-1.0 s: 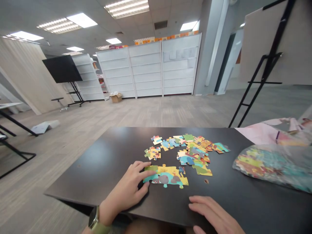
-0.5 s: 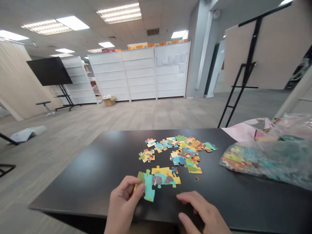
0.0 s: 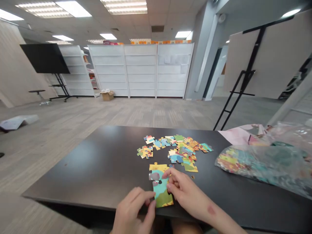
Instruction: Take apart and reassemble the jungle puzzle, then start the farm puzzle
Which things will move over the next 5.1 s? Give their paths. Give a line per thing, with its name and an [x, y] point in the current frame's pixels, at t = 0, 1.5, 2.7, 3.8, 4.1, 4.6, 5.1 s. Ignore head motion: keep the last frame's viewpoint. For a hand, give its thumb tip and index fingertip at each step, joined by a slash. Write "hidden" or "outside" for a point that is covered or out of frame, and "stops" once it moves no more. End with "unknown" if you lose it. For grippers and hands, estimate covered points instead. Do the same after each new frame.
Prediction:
green bush and water puzzle piece: [162, 194] [153, 188] stops
green and yellow corner puzzle piece: [190, 166] [190, 166] [190, 166] [170, 189] [170, 188] [169, 188] [168, 185]
left hand: [151, 201]/[157, 199] [155, 158]/[160, 155] [147, 140]/[147, 141] [161, 176]/[165, 170] [162, 178]/[166, 174] [165, 178]/[166, 175] [165, 176]/[161, 168]
right hand: [167, 184]/[163, 181] [188, 136]/[183, 139] [199, 159]/[193, 156] [177, 198]/[167, 189] [176, 196]/[167, 187] [172, 199]/[169, 189] [168, 193]/[174, 189]

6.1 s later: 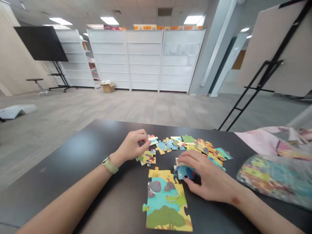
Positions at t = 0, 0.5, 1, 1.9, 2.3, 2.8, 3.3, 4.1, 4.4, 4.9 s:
blue and cream elephant puzzle piece: [184, 170] [188, 176] [187, 186] [175, 173] [178, 177] [192, 155] [189, 157] [189, 157] stops
yellow puzzle piece with explorer's head: [150, 157] [150, 157] [151, 157] [152, 158] [152, 158] [150, 157] [171, 173] [173, 174] [171, 174] [178, 172]
green treetop puzzle piece: [142, 159] [142, 159] [142, 159] [142, 159] [142, 159] [142, 159] [142, 159] [142, 159] [146, 158] [148, 159]
left hand: [150, 140]/[145, 148] [151, 143]/[145, 149] [155, 152]/[151, 156] [162, 205]/[167, 166] [153, 160]/[157, 155] [146, 166]/[154, 152] [169, 187]/[173, 176] [170, 174]/[172, 175] [147, 148]/[148, 146] [146, 170]/[150, 151]
right hand: [189, 177]/[177, 165] [193, 184]/[184, 177] [191, 198]/[184, 190] [176, 183]/[171, 174] [185, 186]/[173, 175] [196, 162]/[186, 155] [192, 162]/[183, 157] [191, 162]/[183, 157] [178, 204]/[162, 185] [183, 198]/[170, 181]

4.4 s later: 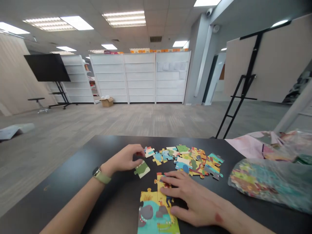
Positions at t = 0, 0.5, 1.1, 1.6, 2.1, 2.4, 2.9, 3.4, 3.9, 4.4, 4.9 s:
blue and cream elephant puzzle piece: [183, 164] [183, 164] [183, 164] [183, 164] [183, 164] [183, 164] [183, 164] [183, 164] [179, 166] [186, 169] [187, 171]
yellow puzzle piece with explorer's head: [162, 181] [168, 178] stops
green treetop puzzle piece: [142, 169] [144, 170] [134, 172] [125, 173] stops
cream, teal and red puzzle piece: [149, 152] [149, 152] [149, 152] [144, 167] [142, 168] [142, 169] [133, 153] stops
light blue and yellow puzzle piece: [158, 158] [158, 158] [158, 158] [158, 158] [158, 158] [158, 158] [158, 158] [145, 167] [156, 167] [148, 162] [148, 161]
left hand: [143, 160]/[144, 158] [143, 182]/[147, 163] [147, 157]/[148, 146] [144, 180]/[148, 159] [145, 168]/[150, 164] [143, 167]/[145, 164] [150, 159]/[154, 153] [144, 176]/[150, 164] [150, 179]/[164, 163] [141, 169]/[155, 160] [144, 165]/[154, 158]
right hand: [173, 212]/[158, 194] [177, 206]/[165, 191] [177, 210]/[165, 193] [177, 208]/[165, 192] [177, 210]/[166, 191] [176, 196]/[166, 185] [181, 195]/[170, 186] [180, 196]/[170, 185] [176, 183]/[171, 174] [192, 167]/[185, 163] [208, 156]/[198, 147]

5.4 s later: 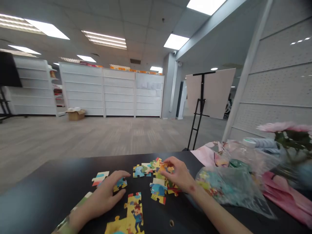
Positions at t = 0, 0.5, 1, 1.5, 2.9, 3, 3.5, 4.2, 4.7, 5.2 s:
orange leopard puzzle piece: [166, 169] [113, 201] [115, 208] [115, 212] [128, 206] stops
tree trunk and rock puzzle piece: hidden hidden hidden hidden hidden hidden [169, 178] [169, 175] [140, 203] [109, 211]
left hand: [119, 191]/[127, 179] [115, 201]/[123, 188] [114, 209]/[123, 194] [118, 206]/[120, 199] [114, 189]/[119, 175] [113, 189]/[119, 176] [115, 187]/[120, 180] [114, 187]/[122, 180] [135, 200]/[140, 179] [105, 208]/[116, 199]
right hand: [161, 170]/[163, 164] [147, 188]/[144, 183] [146, 192]/[144, 195] [147, 197]/[143, 199] [175, 170]/[163, 159] [171, 170]/[163, 164] [165, 187]/[161, 174] [171, 175]/[168, 174] [144, 197]/[146, 201] [145, 198]/[143, 204]

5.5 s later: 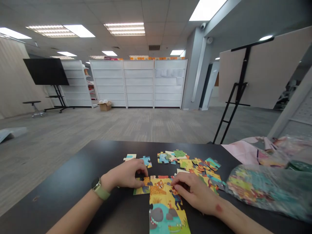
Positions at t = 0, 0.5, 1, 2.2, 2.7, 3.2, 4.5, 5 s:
green treetop puzzle piece: [121, 181] [121, 181] [121, 181] [121, 181] [121, 181] [121, 181] [123, 183] [137, 183]
tree trunk and rock puzzle piece: [142, 187] [143, 191] [143, 193] [144, 182] [147, 182] [135, 200] stops
left hand: [142, 184]/[147, 178] [145, 191]/[148, 179] [145, 197]/[144, 180] [137, 189]/[145, 177] [143, 188]/[149, 180] [140, 166]/[140, 163] [129, 179]/[125, 173] [143, 178]/[140, 173]
right hand: [175, 185]/[173, 189] [176, 186]/[173, 190] [178, 187]/[174, 192] [177, 198]/[173, 198] [177, 198]/[172, 198] [177, 197]/[173, 197] [174, 212]/[171, 206] [175, 212]/[170, 205]

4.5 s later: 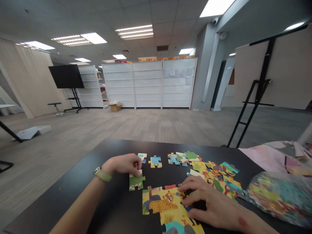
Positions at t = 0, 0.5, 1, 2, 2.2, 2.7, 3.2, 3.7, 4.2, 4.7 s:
blue and cream elephant puzzle piece: [196, 175] [196, 175] [196, 175] [196, 175] [197, 176] [197, 178] [197, 180] [199, 183] [193, 192] [191, 193]
green treetop puzzle piece: [136, 181] [149, 183] [148, 183] [159, 163] stops
light blue and yellow puzzle piece: [156, 161] [156, 161] [156, 161] [156, 155] [157, 173] [159, 190] [170, 176] [165, 173] stops
left hand: [141, 178]/[137, 172] [155, 178]/[151, 173] [152, 181]/[150, 172] [155, 156]/[158, 151] [159, 173]/[161, 163] [159, 195]/[160, 180] [168, 178]/[170, 172] [164, 172]/[166, 170] [166, 181]/[169, 171] [164, 183]/[167, 173]
right hand: [188, 216]/[184, 209] [189, 216]/[184, 208] [190, 216]/[184, 207] [183, 209]/[180, 202] [183, 192]/[179, 188] [185, 192]/[180, 187] [203, 175]/[193, 173] [201, 190]/[193, 178] [198, 202]/[190, 192] [195, 202]/[188, 193]

